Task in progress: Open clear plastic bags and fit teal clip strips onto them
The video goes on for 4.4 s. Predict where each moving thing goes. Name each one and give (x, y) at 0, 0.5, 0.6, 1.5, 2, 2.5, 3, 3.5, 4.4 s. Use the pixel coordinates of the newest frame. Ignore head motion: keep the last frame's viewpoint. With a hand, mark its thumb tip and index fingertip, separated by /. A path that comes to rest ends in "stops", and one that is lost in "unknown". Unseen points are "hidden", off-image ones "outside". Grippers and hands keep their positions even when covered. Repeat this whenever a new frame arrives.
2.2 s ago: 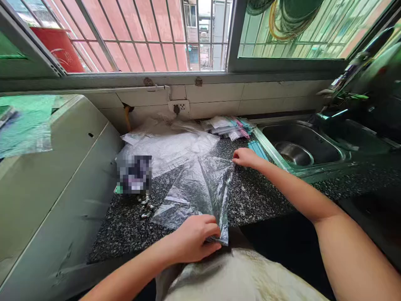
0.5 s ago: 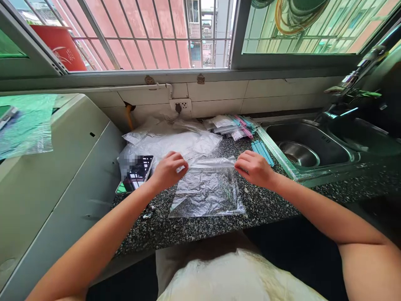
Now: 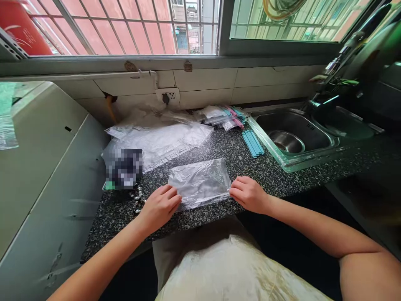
clear plastic bag: (199, 183) (200, 187) (200, 186) (200, 187) (183, 178) (191, 164) (180, 163) (186, 159) (189, 164)
left hand: (180, 198)/(178, 202) (181, 203)/(179, 208) (181, 203)/(179, 208) (181, 207)/(184, 204) (208, 187)/(208, 190) (188, 171)/(189, 174) (178, 154)/(180, 159) (188, 141)/(189, 148) (193, 145)/(195, 151)
right hand: (230, 192)/(234, 195) (231, 201)/(233, 201) (232, 201)/(233, 200) (233, 198)/(237, 200) (214, 187)/(216, 188) (201, 170)/(202, 163) (190, 147)/(194, 152) (202, 133)/(203, 138) (203, 139)/(205, 144)

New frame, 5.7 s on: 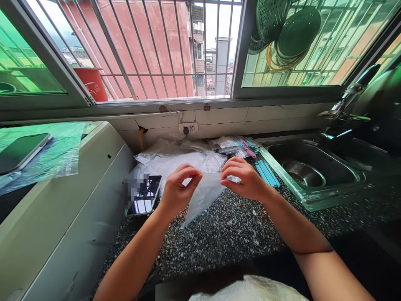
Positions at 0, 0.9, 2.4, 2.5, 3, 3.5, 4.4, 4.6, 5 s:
clear plastic bag: (204, 194) (202, 196) (192, 187) (192, 186) (198, 187) (201, 186) (201, 200) (202, 199) (205, 197)
left hand: (201, 175)/(202, 180) (196, 172)/(195, 176) (178, 164)/(177, 165) (177, 163)/(176, 164) (178, 162)/(176, 164) (186, 168)/(184, 156) (202, 175)/(204, 180) (194, 172)/(194, 177) (197, 174)/(196, 169)
right hand: (220, 181)/(224, 183) (222, 176)/(225, 180) (222, 173)/(224, 176) (223, 171)/(224, 174) (224, 167)/(222, 161) (227, 169)/(226, 175) (217, 178)/(217, 175) (211, 184)/(212, 176) (211, 182)/(214, 186)

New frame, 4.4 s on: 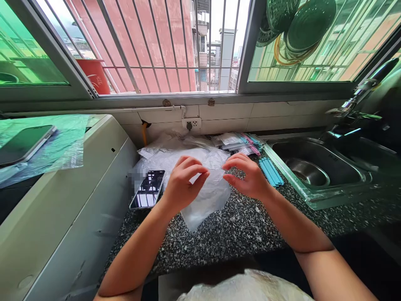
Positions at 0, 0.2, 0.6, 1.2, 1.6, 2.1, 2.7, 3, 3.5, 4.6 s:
clear plastic bag: (207, 196) (207, 194) (210, 192) (208, 191) (197, 185) (184, 180) (181, 178) (184, 181) (187, 183) (182, 186)
left hand: (207, 171)/(209, 176) (199, 167)/(199, 172) (202, 170)/(202, 165) (196, 165)/(195, 169) (183, 160)/(182, 162) (166, 151)/(164, 154) (162, 156)/(160, 156) (169, 162)/(169, 165) (178, 164)/(178, 166) (172, 163)/(172, 166)
right hand: (223, 174)/(223, 171) (217, 180)/(217, 172) (217, 178)/(219, 182) (215, 183)/(217, 181) (215, 177)/(220, 182) (217, 178)/(219, 178) (213, 171)/(213, 179) (212, 176)/(214, 178) (208, 183)/(207, 170) (208, 181)/(209, 180)

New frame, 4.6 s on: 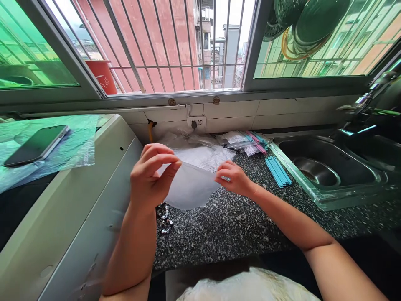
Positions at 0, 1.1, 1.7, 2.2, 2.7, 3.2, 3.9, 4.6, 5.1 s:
clear plastic bag: (190, 185) (194, 188) (196, 187) (201, 186) (211, 171) (216, 158) (227, 157) (212, 160) (213, 168)
left hand: (180, 161)/(180, 164) (184, 160)/(186, 164) (187, 162)/(188, 165) (198, 166)/(198, 167) (194, 165)/(194, 168) (200, 167)/(201, 159) (213, 165)/(209, 168) (199, 156)/(195, 160) (195, 153)/(190, 157)
right hand: (214, 179)/(215, 178) (226, 189)/(227, 184) (226, 185)/(227, 188) (209, 178)/(212, 184) (230, 159)/(235, 166) (236, 150)/(239, 156) (244, 144)/(244, 147) (234, 156)/(237, 160) (237, 151)/(239, 155)

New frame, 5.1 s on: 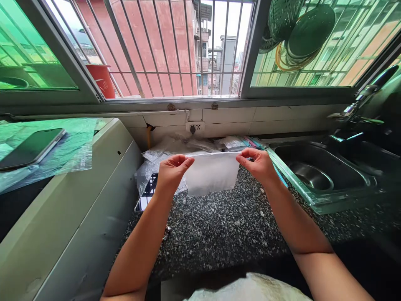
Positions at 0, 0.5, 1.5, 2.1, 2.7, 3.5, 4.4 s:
clear plastic bag: (212, 172) (213, 167) (212, 194) (217, 189) (218, 186) (223, 179) (223, 179)
left hand: (195, 158)/(189, 162) (195, 159)/(189, 163) (216, 178)/(216, 182) (214, 177)/(213, 182) (213, 176)/(212, 182) (210, 174)/(207, 179) (211, 176)/(210, 170)
right hand: (235, 156)/(238, 160) (242, 150)/(242, 153) (224, 170)/(225, 175) (224, 172)/(226, 175) (225, 172)/(226, 169) (237, 159)/(240, 164) (232, 165)/(235, 169)

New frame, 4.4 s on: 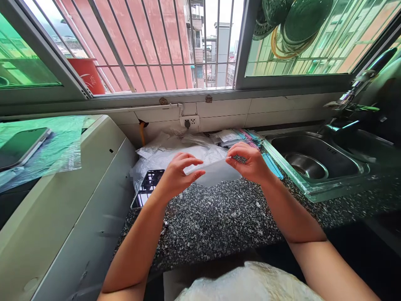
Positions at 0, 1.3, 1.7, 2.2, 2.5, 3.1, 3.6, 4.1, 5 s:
clear plastic bag: (217, 172) (197, 163) (198, 166) (207, 169) (216, 172) (215, 192) (214, 191) (218, 185) (205, 196)
left hand: (205, 171)/(204, 164) (187, 157)/(184, 162) (192, 161)/(188, 165) (199, 163)/(197, 169) (207, 164)/(206, 171) (204, 184)/(205, 190) (205, 184)/(205, 190) (204, 184)/(203, 190) (196, 188)/(197, 191)
right hand: (225, 159)/(229, 163) (214, 167)/(217, 168) (218, 161)/(221, 165) (223, 160)/(226, 162) (230, 162)/(233, 163) (222, 180)/(223, 176) (222, 180)/(226, 182) (230, 170)/(232, 172) (197, 179)/(202, 181)

